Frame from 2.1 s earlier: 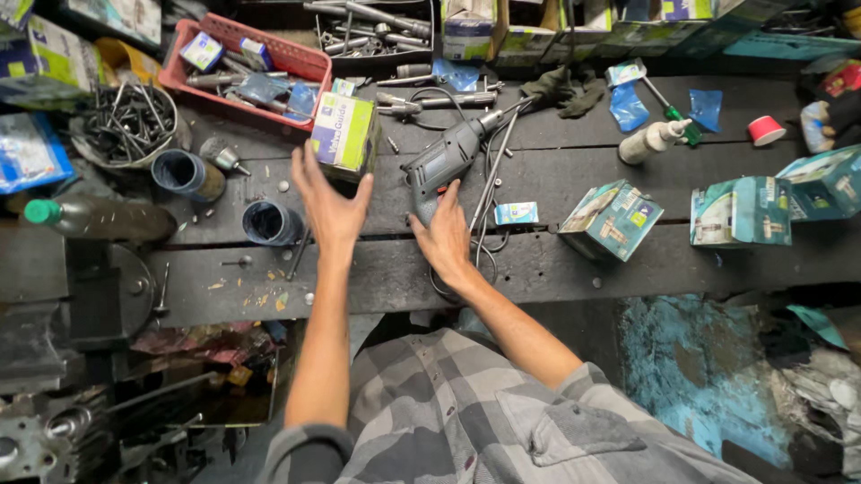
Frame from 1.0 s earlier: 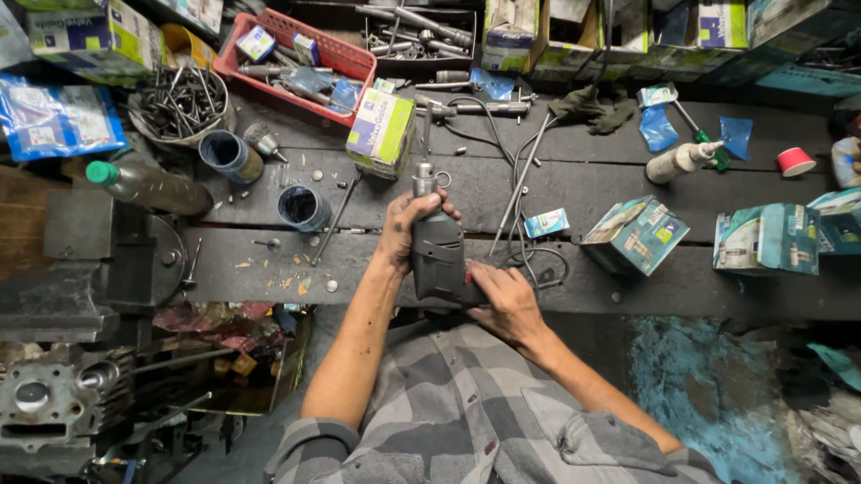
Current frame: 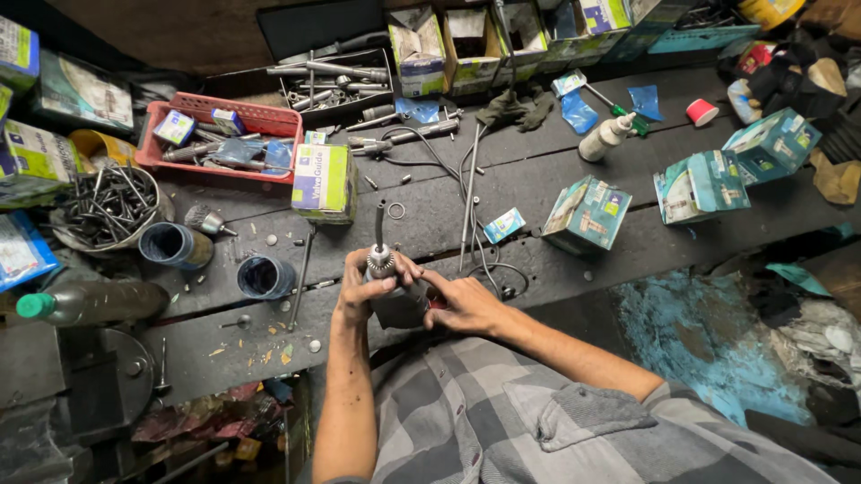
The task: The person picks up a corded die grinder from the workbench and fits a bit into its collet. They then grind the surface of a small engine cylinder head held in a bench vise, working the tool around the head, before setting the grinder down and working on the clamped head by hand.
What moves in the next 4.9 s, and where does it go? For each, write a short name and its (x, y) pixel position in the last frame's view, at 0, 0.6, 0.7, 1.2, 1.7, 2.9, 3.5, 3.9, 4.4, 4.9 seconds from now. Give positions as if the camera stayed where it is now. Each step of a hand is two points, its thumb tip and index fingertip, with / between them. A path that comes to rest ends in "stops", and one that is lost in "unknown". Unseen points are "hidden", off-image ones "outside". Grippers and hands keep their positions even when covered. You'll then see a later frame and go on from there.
grey corded drill-style grinder: (398, 298) (404, 278) (404, 278) (419, 284) (411, 283) (434, 210) (426, 219) stops
short drill bit: (379, 225) (379, 197) (377, 196) (395, 236) (391, 233) (345, 299) (411, 314) (390, 342) hidden hidden
left hand: (390, 286)/(402, 275) (412, 236)/(399, 243) (412, 231)/(402, 241) (429, 245)/(416, 255) (417, 234)/(410, 248) (340, 306)/(348, 297) (417, 348)/(405, 329) (395, 379)/(384, 361) (312, 478)/(314, 470) outside
right hand: (426, 321)/(417, 272) (434, 291)/(424, 305) (434, 289)/(426, 309) (439, 275)/(431, 295) (443, 303)/(423, 299) (438, 256)/(468, 256) (414, 292)/(398, 301) (398, 317)/(379, 325) (335, 331)/(331, 328) (405, 237)/(418, 196)

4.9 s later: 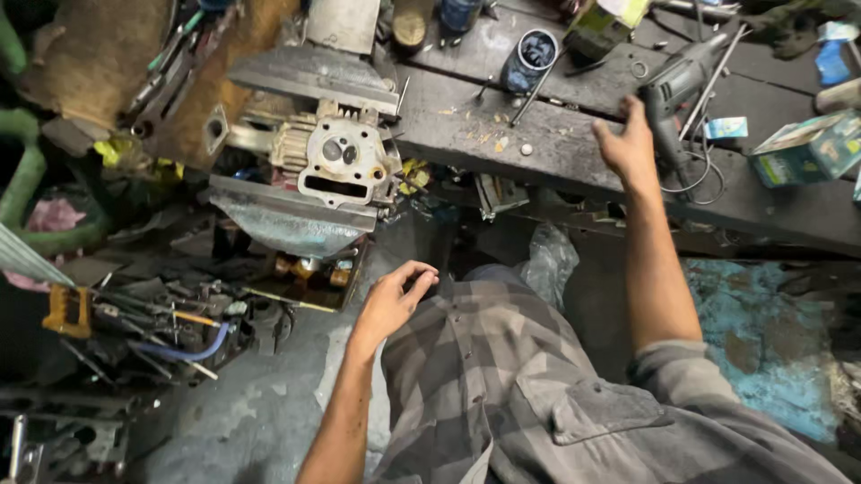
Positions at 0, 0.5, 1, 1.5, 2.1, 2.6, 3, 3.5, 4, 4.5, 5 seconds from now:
grey corded drill-style grinder: (679, 81) (696, 78) (546, 203) (511, 213) (515, 226) (482, 251) (500, 245) (500, 239) (490, 232) (471, 214) (462, 205)
long steel rod: (712, 81) (712, 81) (712, 81) (712, 81) (712, 81) (712, 81) (583, 135) (634, 69) stops
left hand: (432, 274)/(433, 269) (437, 285)/(442, 282) (541, 204)/(526, 174) (528, 213)/(512, 192) (516, 230)/(500, 206) (476, 253)/(460, 236) (478, 255)/(463, 238) (484, 243)/(469, 228) (491, 229)/(477, 214) (456, 185)/(445, 183) (449, 175)/(438, 174)
right hand: (600, 114)/(635, 80) (670, 110)/(726, 64) (569, 243)/(563, 229) (524, 246)/(509, 230) (508, 256)/(481, 242) (484, 272)/(466, 269) (567, 147)/(589, 131) (630, 67)/(650, 58) (495, 248)/(474, 242) (475, 223)/(470, 230) (470, 211)/(458, 211)

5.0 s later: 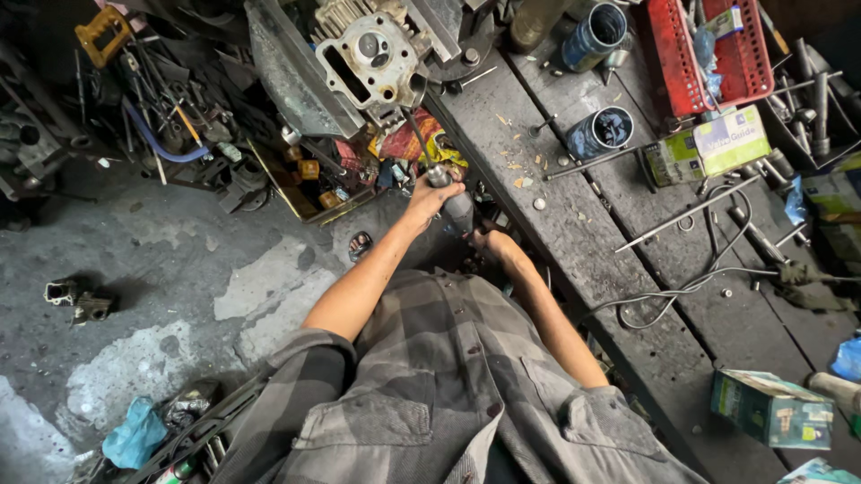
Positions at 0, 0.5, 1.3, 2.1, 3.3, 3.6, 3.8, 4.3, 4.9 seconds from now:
left hand: (469, 180)/(462, 171) (465, 177)/(458, 168) (465, 176)/(458, 168) (460, 162)/(451, 169) (406, 114)/(425, 111) (405, 105)/(426, 110) (407, 104)/(429, 109) (430, 119)/(436, 105) (428, 150)/(429, 137)

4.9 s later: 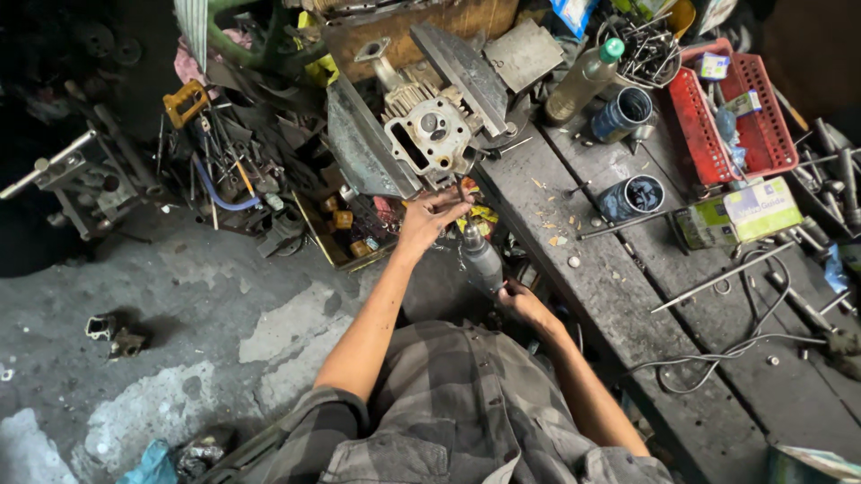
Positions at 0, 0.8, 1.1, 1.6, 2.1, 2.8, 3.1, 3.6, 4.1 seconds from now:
grey corded drill-style grinder: (483, 261) (490, 276) (497, 278) (484, 268) (486, 267) (488, 277) (482, 275) (483, 269) (484, 267)
long dark tool bit: (461, 196) (474, 223) (473, 226) (450, 204) (444, 200) (456, 216) (457, 214) (463, 209) (463, 210)
left hand: (465, 207)/(465, 195) (486, 284)/(488, 251) (489, 285)/(485, 253) (479, 276)/(471, 246) (482, 271)/(470, 243) (486, 266)/(476, 255) (485, 265)/(466, 246) (458, 197)/(472, 199) (464, 199)/(471, 202)
right hand: (491, 286)/(488, 276) (501, 304)/(505, 298) (511, 305)/(512, 297) (500, 295)/(500, 287) (498, 288)/(498, 279) (506, 307)/(501, 304) (489, 304)/(494, 309) (500, 303)/(493, 304) (498, 303)/(494, 301)

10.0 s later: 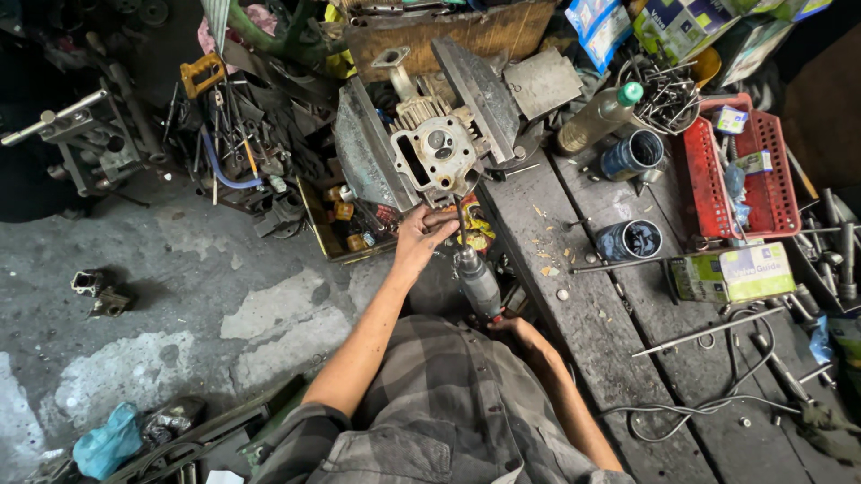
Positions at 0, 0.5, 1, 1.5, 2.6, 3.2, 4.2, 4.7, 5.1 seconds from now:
left hand: (454, 223)/(447, 208) (457, 222)/(449, 209) (459, 221)/(452, 208) (458, 218)/(455, 210) (455, 226)/(456, 215) (457, 234)/(458, 223) (461, 219)/(460, 211) (461, 210)/(458, 202) (460, 207)/(458, 201)

